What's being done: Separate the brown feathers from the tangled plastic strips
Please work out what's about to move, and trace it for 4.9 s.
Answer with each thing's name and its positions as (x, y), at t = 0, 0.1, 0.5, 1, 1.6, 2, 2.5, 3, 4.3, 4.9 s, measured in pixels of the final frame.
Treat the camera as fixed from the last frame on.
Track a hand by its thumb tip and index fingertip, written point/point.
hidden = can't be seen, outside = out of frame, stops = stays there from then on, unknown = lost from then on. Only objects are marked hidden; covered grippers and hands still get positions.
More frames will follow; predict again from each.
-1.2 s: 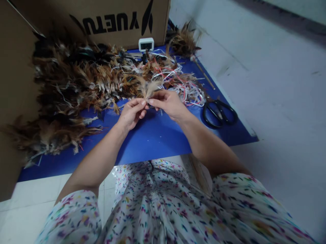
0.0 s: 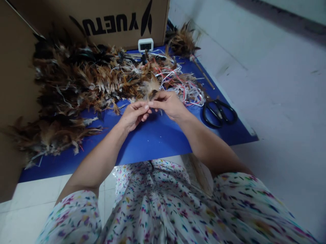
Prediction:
bunch of light brown feathers: (151, 90) (152, 90) (152, 89) (143, 84) (119, 73) (114, 72) (97, 69) (106, 71) (139, 84) (73, 90)
left hand: (152, 107)/(148, 110) (152, 106)/(148, 110) (152, 105)/(149, 109) (145, 96)/(139, 101) (128, 86)/(126, 92) (121, 83)/(122, 90) (107, 78)/(111, 84) (116, 82)/(116, 89) (141, 97)/(135, 101) (82, 105)/(79, 108)
right hand: (146, 103)/(152, 104) (146, 103)/(151, 104) (147, 101)/(152, 102) (153, 97)/(157, 97) (146, 104)/(145, 100) (154, 98)/(149, 99) (129, 102)/(129, 95) (140, 86)/(141, 87) (149, 91)/(152, 88) (147, 104)/(145, 105)

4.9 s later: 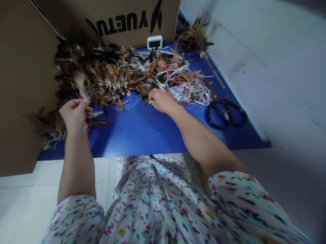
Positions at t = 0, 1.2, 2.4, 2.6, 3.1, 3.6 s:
bunch of light brown feathers: (83, 85) (78, 63) (73, 64) (72, 65) (76, 64) (76, 66)
left hand: (90, 99)/(87, 101) (89, 75)/(94, 82) (86, 77)/(91, 83) stops
right hand: (150, 101)/(148, 102) (118, 99)/(123, 98) (133, 97)/(129, 97) (129, 100)/(127, 102) (130, 106)/(121, 104) (131, 111)/(129, 110)

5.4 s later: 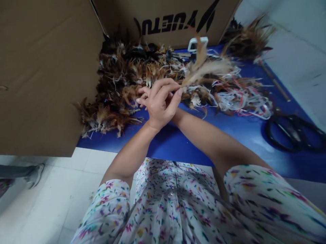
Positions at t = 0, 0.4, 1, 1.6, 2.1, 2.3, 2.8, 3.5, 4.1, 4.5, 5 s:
bunch of light brown feathers: hidden (176, 59) (161, 65) (164, 68) (165, 67) (167, 66) (170, 67) (173, 65) (177, 70) (178, 75) (189, 83)

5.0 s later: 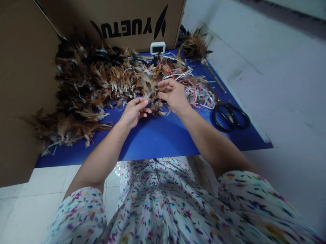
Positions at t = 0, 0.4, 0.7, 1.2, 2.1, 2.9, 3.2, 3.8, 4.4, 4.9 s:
bunch of light brown feathers: (147, 86) (148, 89) (147, 88) (150, 87) (151, 88) (150, 89) (150, 89) (149, 91) (133, 81) (125, 76)
left hand: (152, 100)/(146, 103) (150, 101)/(147, 103) (149, 99)/(145, 102) (151, 100)/(147, 102) (152, 101)/(147, 104) (153, 104)/(149, 106) (153, 104)/(149, 106) (154, 107)/(149, 107) (139, 94)/(134, 97) (132, 88)/(127, 93)
right hand: (154, 93)/(158, 87) (153, 94)/(156, 90) (162, 89)/(164, 85) (146, 97)/(154, 100) (149, 93)/(154, 97) (150, 96)/(153, 98) (149, 97)/(153, 99) (150, 97)/(153, 90) (163, 85)/(164, 84) (153, 109)/(156, 110)

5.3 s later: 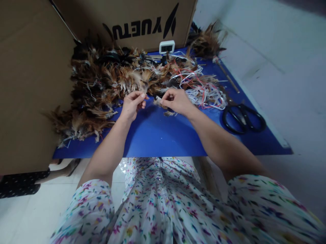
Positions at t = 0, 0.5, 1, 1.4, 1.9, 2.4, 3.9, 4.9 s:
bunch of light brown feathers: (141, 81) (159, 90) (161, 92) (161, 93) (145, 82) (153, 88) (157, 90) (149, 81)
left hand: (148, 93)/(144, 97) (158, 101)/(154, 104) (160, 102)/(155, 105) (161, 104)/(155, 106) (150, 95)/(146, 99) (156, 100)/(152, 101) (158, 105)/(153, 106) (153, 92)/(149, 97)
right hand: (159, 102)/(163, 102) (158, 106)/(159, 104) (158, 108)/(161, 103) (157, 108)/(160, 102) (166, 103)/(162, 100) (156, 96)/(159, 100) (155, 98)/(160, 100) (163, 115)/(164, 113)

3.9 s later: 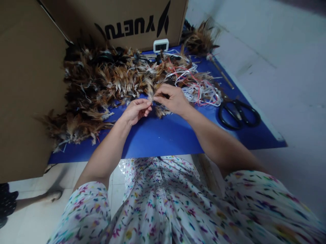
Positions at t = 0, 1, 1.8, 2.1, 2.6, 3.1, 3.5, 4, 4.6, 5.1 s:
bunch of light brown feathers: (152, 89) (144, 81) (147, 82) (146, 82) (149, 84) (160, 89) (160, 90) (153, 87) (150, 88) (152, 89)
left hand: (154, 104)/(149, 105) (148, 91)/(144, 97) (151, 93)/(148, 98) (150, 93)/(148, 98) (152, 95)/(150, 99) (158, 101)/(154, 104) (159, 101)/(155, 105) (155, 99)/(151, 103) (154, 98)/(149, 102) (156, 101)/(150, 105)
right hand: (151, 98)/(155, 100) (159, 115)/(160, 113) (161, 98)/(162, 99) (163, 99)/(163, 101) (164, 98)/(162, 101) (161, 103)/(160, 105) (160, 103)/(163, 107) (156, 101)/(158, 104) (158, 96)/(158, 98) (158, 99)/(158, 102)

